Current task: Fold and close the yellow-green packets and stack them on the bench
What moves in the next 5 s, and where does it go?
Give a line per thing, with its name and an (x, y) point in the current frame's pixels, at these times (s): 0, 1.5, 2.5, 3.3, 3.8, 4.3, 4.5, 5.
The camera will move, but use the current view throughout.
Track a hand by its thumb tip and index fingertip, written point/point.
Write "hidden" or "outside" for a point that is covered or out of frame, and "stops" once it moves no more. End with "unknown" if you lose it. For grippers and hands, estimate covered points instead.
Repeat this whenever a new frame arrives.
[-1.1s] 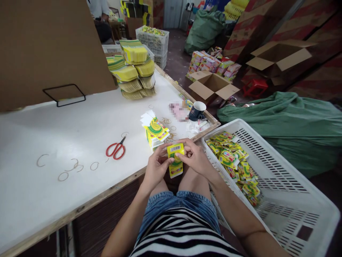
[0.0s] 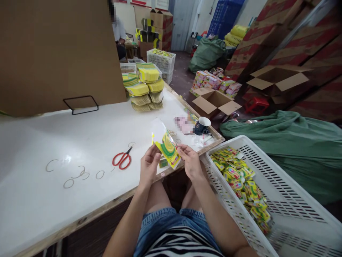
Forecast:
yellow-green packet: (167, 148) (183, 174) hidden hidden hidden hidden hidden hidden
yellow-green packet: hidden (166, 140) (166, 140) (177, 157) (180, 163) (188, 177) (185, 171) (184, 171)
left hand: (160, 153)/(160, 144) (182, 174)/(179, 158) (174, 156)/(170, 143) (175, 160)/(179, 155) (180, 166)/(169, 148) (185, 175)/(178, 154) (183, 171)/(180, 156) (185, 172)/(183, 155)
right hand: (177, 149)/(176, 146) (190, 159)/(184, 157) (203, 145)/(204, 140) (181, 159)/(180, 156) (182, 163)/(183, 151) (190, 156)/(188, 149) (191, 158)/(186, 152) (183, 167)/(184, 156)

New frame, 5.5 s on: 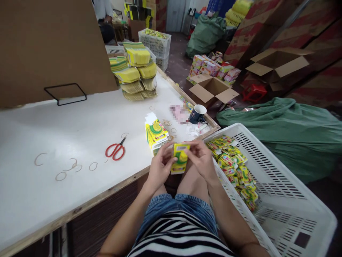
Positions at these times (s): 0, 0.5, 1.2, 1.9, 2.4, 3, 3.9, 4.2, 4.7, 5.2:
yellow-green packet: (156, 129) (158, 131) (164, 129) (162, 143) (167, 154) (175, 168) (176, 166) (185, 167) hidden hidden
yellow-green packet: hidden hidden hidden hidden (154, 135) (154, 135) (154, 135) (154, 135) (158, 135) (162, 137)
left hand: (176, 156)/(172, 141) (168, 150)/(168, 138) (160, 148)/(159, 137) (157, 145)/(160, 138) (166, 151)/(163, 145) (174, 169)/(169, 148) (176, 165)/(174, 148) (185, 167)/(182, 152) (168, 150)/(163, 135) (157, 145)/(152, 135)
right hand: (191, 148)/(190, 144) (168, 133)/(169, 134) (171, 135)/(173, 138) (171, 147)/(172, 142) (174, 156)/(174, 158) (181, 154)/(178, 155) (177, 159)/(176, 149) (185, 156)/(182, 152) (171, 138)/(173, 134) (171, 140)/(172, 141)

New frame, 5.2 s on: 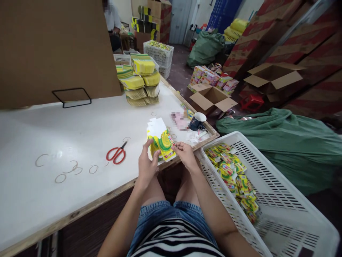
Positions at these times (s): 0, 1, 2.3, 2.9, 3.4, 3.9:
yellow-green packet: (164, 142) (172, 159) (178, 170) (181, 170) hidden hidden
left hand: (159, 150)/(154, 140) (167, 157)/(163, 146) (176, 169)/(174, 153) (179, 168)/(174, 153) (167, 154)/(162, 140) (165, 153)/(161, 141)
right hand: (172, 145)/(173, 146) (173, 161)/(175, 164) (177, 162)/(177, 153) (179, 160)/(175, 153) (178, 144)/(180, 142) (174, 145)/(176, 145)

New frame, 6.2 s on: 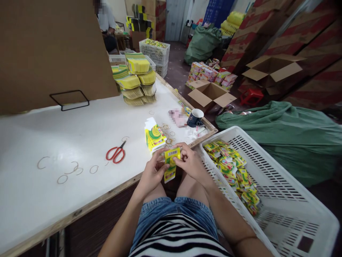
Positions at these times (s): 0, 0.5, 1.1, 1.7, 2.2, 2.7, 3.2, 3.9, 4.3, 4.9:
yellow-green packet: (155, 135) (155, 135) (156, 136) (159, 150) (164, 151) (171, 164) (172, 161) (172, 160) (194, 149) hidden
yellow-green packet: hidden hidden hidden hidden hidden (155, 135) (155, 135) (155, 135) (155, 135) (165, 136)
left hand: (171, 164)/(169, 151) (173, 160)/(169, 147) (165, 153)/(162, 139) (154, 156)/(165, 147) (163, 151)/(160, 147) (170, 162)/(165, 151) (172, 161)/(171, 149) (172, 160)/(170, 147) (174, 155)/(170, 140) (157, 149)/(155, 139)
right hand: (175, 159)/(172, 150) (186, 153)/(183, 148) (165, 139)/(167, 140) (169, 154)/(170, 151) (169, 156)/(171, 159) (176, 153)/(173, 147) (182, 148)/(179, 144) (176, 155)/(176, 146) (200, 146)/(203, 138) (174, 139)/(174, 137)

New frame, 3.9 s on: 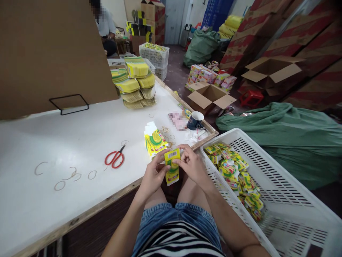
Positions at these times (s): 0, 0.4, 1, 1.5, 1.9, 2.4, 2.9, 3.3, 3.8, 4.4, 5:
yellow-green packet: (172, 166) (194, 154) hidden hidden hidden hidden hidden hidden hidden hidden hidden
yellow-green packet: (155, 139) (155, 139) (164, 140) (165, 156) (169, 153) (173, 169) (175, 170) (176, 169) (177, 168) (229, 147) hidden
left hand: (172, 165)/(170, 151) (174, 160)/(170, 145) (157, 154)/(155, 144) (162, 157)/(168, 153) (166, 155)/(158, 148) (172, 168)/(166, 155) (174, 168)/(171, 155) (175, 168)/(173, 154) (176, 166)/(172, 152) (161, 155)/(160, 144) (161, 159)/(163, 151)
right hand: (176, 160)/(176, 150) (200, 150)/(204, 142) (174, 143)/(174, 140) (174, 159)/(173, 155) (174, 159)/(174, 162) (179, 159)/(177, 152) (186, 152)/(183, 147) (176, 162)/(175, 152) (179, 161)/(179, 150) (233, 144)/(234, 140) (165, 145)/(166, 145)

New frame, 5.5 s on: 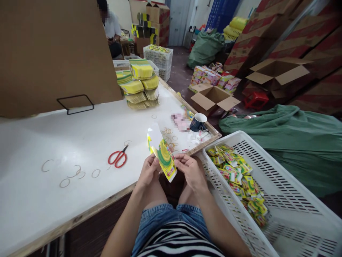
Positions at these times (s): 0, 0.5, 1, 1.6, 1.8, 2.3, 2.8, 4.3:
yellow-green packet: (166, 158) (174, 158) (182, 177) (183, 169) (183, 170) (184, 168) hidden hidden
yellow-green packet: hidden (159, 141) (159, 141) (159, 141) (159, 141) (159, 141) (158, 141) (170, 159)
left hand: (159, 158)/(167, 152) (169, 159)/(163, 151) (178, 176)/(173, 163) (178, 171)/(178, 156) (178, 171)/(179, 155) (181, 169)/(176, 155) (168, 157)/(163, 143) (170, 161)/(158, 145)
right hand: (173, 161)/(174, 157) (175, 163)/(177, 166) (184, 161)/(180, 161) (182, 165)/(179, 155) (181, 166)/(179, 156) (184, 161)/(181, 153) (193, 150)/(192, 145) (176, 161)/(177, 157)

